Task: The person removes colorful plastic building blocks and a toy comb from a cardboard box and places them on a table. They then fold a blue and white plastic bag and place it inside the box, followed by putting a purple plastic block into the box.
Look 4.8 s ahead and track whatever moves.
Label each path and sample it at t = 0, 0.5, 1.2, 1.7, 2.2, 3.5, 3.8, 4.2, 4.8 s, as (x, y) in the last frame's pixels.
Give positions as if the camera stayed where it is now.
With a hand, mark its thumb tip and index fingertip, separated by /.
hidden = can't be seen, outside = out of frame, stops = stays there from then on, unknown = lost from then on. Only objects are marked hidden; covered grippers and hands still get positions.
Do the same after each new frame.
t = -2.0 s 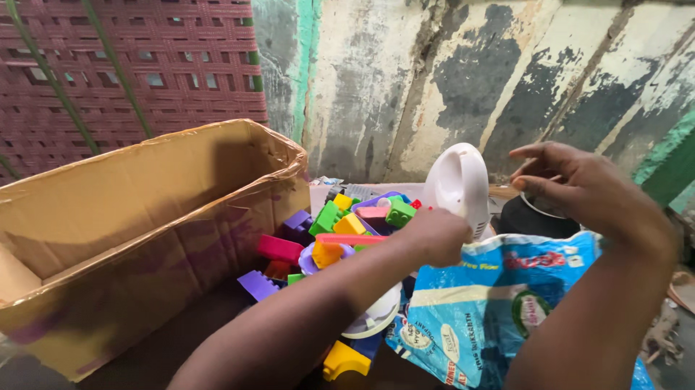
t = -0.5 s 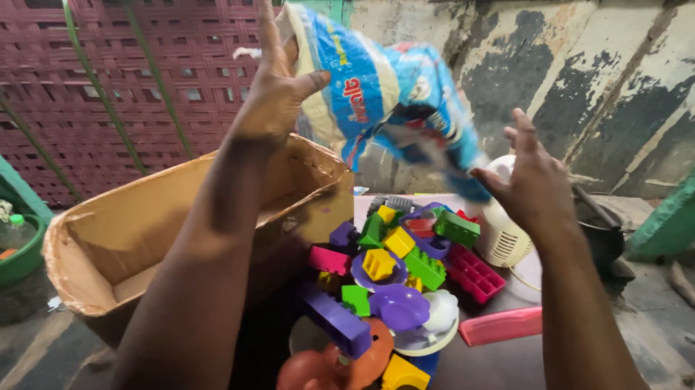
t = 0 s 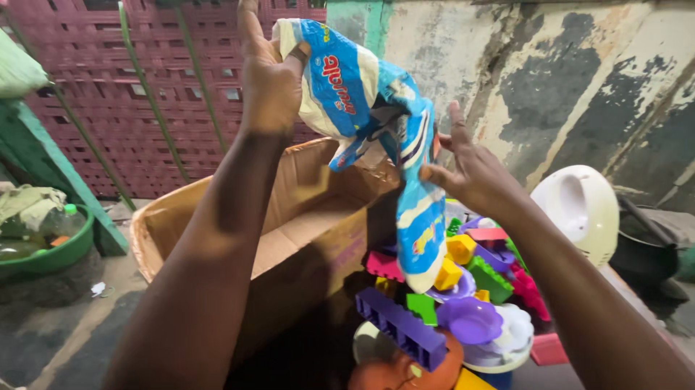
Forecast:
blue and white plastic bag: (380, 119) (360, 121) (366, 119) (372, 139) (333, 147) (312, 136) (315, 130) (343, 122) (349, 136)
left hand: (311, 43)/outside (248, 57)/outside (317, 119)/(240, 68) (233, 95)/(243, 85) (195, 105)/(205, 90) (188, 81)/(176, 85) (189, 99)/(184, 92) (178, 89)/(162, 73) (201, 96)/(165, 44)
right hand: (419, 172)/(458, 99) (501, 101)/(487, 95) (472, 92)/(478, 95) (529, 105)/(525, 107) (468, 126)/(466, 101) (465, 89)/(469, 87) (424, 104)/(447, 76) (507, 44)/(496, 30) (519, 70)/(518, 26)

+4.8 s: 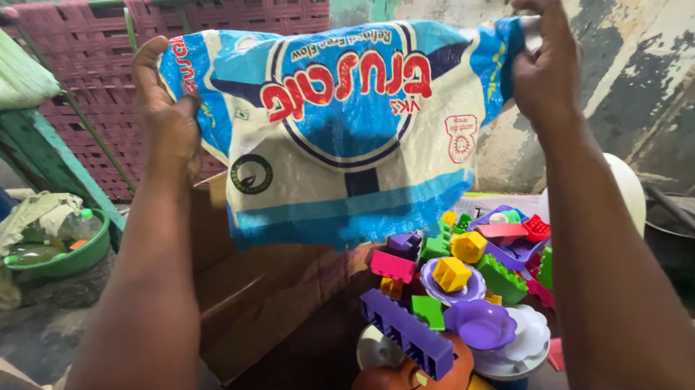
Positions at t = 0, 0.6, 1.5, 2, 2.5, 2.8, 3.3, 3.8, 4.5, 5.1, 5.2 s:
blue and white plastic bag: (347, 130) (339, 163) (354, 146) (355, 137) (377, 126) (381, 112) (380, 110) (372, 147) (366, 144) (344, 137) (355, 131)
left hand: (199, 93)/(161, 41) (188, 97)/(185, 108) (177, 80)/(188, 75) (214, 110)/(181, 57) (249, 146)/(250, 157) (282, 166)/(286, 160) (239, 94)/(227, 52) (246, 117)/(229, 85) (262, 130)/(214, 88) (202, 81)/(228, 67) (216, 87)/(213, 65)
right hand: (532, 53)/(529, 5) (531, 66)/(505, 88) (529, 121)/(557, 91) (500, 133)/(531, 82) (527, 138)/(521, 103) (506, 131)/(529, 90) (540, 128)/(548, 89) (496, 142)/(525, 121) (473, 153)/(506, 123) (426, 187)/(456, 111) (448, 159)/(459, 117)

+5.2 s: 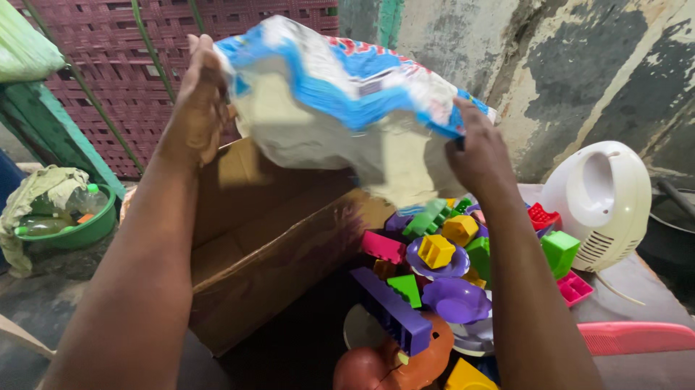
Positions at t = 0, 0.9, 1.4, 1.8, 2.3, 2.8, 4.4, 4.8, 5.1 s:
blue and white plastic bag: (353, 108) (347, 101) (367, 124) (368, 98) (431, 102) (444, 87) (394, 125) (370, 31) (354, 82)
left hand: (208, 58)/(208, 35) (190, 54)/(201, 45) (208, 66)/(224, 66) (304, 64)/(312, 46) (314, 135)/(314, 122) (300, 104)/(286, 43) (335, 57)/outside (273, 15)/(272, 23) (225, 110)/(219, 114)
right hand: (448, 139)/(461, 95) (475, 139)/(501, 106) (505, 143)/(502, 137) (367, 171)/(419, 66) (521, 82)/(521, 71) (568, 80)/(566, 78) (455, 68)/outside (467, 40)/outside (513, 58)/(513, 62)

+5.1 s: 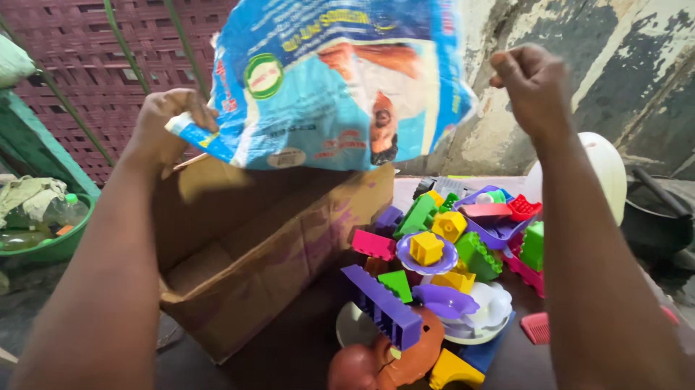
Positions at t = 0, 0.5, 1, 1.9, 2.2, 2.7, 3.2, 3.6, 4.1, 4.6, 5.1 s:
blue and white plastic bag: (337, 87) (331, 83) (333, 118) (326, 139) (243, 58) (289, 198) (302, 209) (295, 210) (317, 197) (321, 205) (319, 198)
cardboard box: (271, 244) (271, 244) (271, 244) (263, 253) (291, 227) (294, 241) (283, 230) (283, 230) (295, 208) (300, 207) (320, 204)
left hand: (207, 117)/(200, 121) (187, 114)/(184, 119) (189, 119)/(198, 124) (188, 193)/(182, 175) (192, 200)/(197, 179) (195, 186)/(190, 160) (259, 202)/(267, 181) (238, 290)/(247, 284) (337, 262)/(347, 226) (341, 246)/(320, 211) (288, 114)/(290, 114)
right hand: (490, 62)/(491, 66) (479, 84)/(494, 69) (441, 117)/(473, 61) (345, 155)/(335, 147) (331, 78)/(316, 57) (338, 223)/(317, 221) (336, 180)/(342, 182) (348, 213)/(376, 201) (357, 234)/(385, 232) (353, 251)/(358, 235) (347, 247)/(332, 211)

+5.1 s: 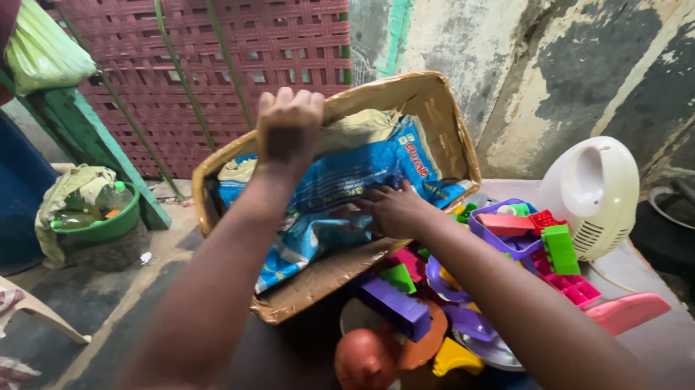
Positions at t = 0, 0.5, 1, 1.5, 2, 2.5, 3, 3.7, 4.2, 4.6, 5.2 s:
blue and white plastic bag: (337, 190) (325, 177) (327, 188) (326, 189) (322, 193) (323, 191) (314, 181) (316, 177) (318, 174) (311, 174) (321, 181)
cardboard box: (337, 195) (333, 183) (336, 183) (336, 184) (335, 188) (331, 186) (322, 181) (326, 182) (318, 179) (316, 183) (324, 185)
left hand: (312, 110)/(313, 109) (362, 201)/(363, 196) (351, 222)/(338, 203) (349, 245)/(342, 223) (349, 257)/(342, 234) (338, 257)/(337, 236) (333, 243)/(328, 220) (287, 240)/(285, 236) (285, 189)/(275, 154) (292, 192)/(273, 157) (304, 212)/(292, 170)
right hand: (361, 237)/(349, 203) (317, 272)/(299, 246) (386, 226)/(374, 208) (398, 202)/(393, 195) (384, 149)/(377, 111) (391, 132)/(390, 107) (394, 195)/(363, 178) (412, 214)/(397, 208) (411, 216)/(392, 207) (403, 205)/(388, 200) (361, 178)/(365, 141)

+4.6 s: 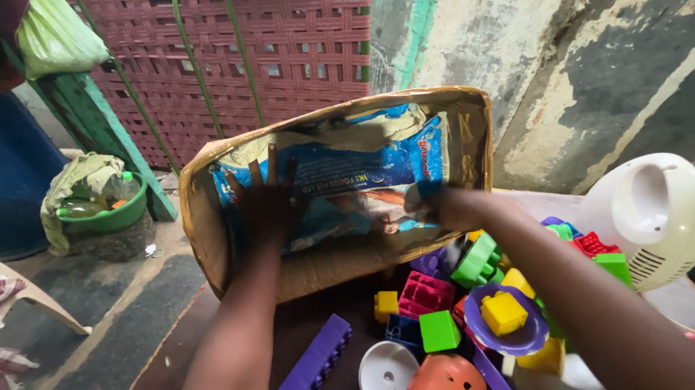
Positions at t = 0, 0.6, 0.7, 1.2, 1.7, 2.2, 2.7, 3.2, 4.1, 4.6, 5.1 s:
blue and white plastic bag: (331, 179) (333, 184) (335, 181) (323, 190) (322, 185) (310, 197) (318, 193) (325, 201) (328, 188) (308, 200) (308, 200)
cardboard box: (337, 190) (348, 192) (345, 189) (347, 190) (332, 179) (342, 184) (346, 182) (346, 180) (365, 186) (352, 182) (312, 201)
left hand: (310, 197)/(292, 159) (321, 219)/(311, 174) (320, 216)/(308, 176) (387, 267)/(376, 218) (363, 255)/(377, 239) (374, 261)/(382, 252) (379, 259)/(388, 255) (373, 273)/(384, 266) (389, 270)/(395, 268) (366, 294)/(383, 257) (357, 220)/(366, 207)
right hand: (429, 217)/(412, 210) (384, 185)/(389, 146) (392, 201)/(388, 163) (392, 211)/(379, 203) (389, 230)/(375, 223) (381, 221)/(361, 224) (342, 229)/(319, 224) (348, 206)/(328, 193) (310, 228)/(291, 219) (325, 243)/(326, 238) (414, 185)/(399, 174)

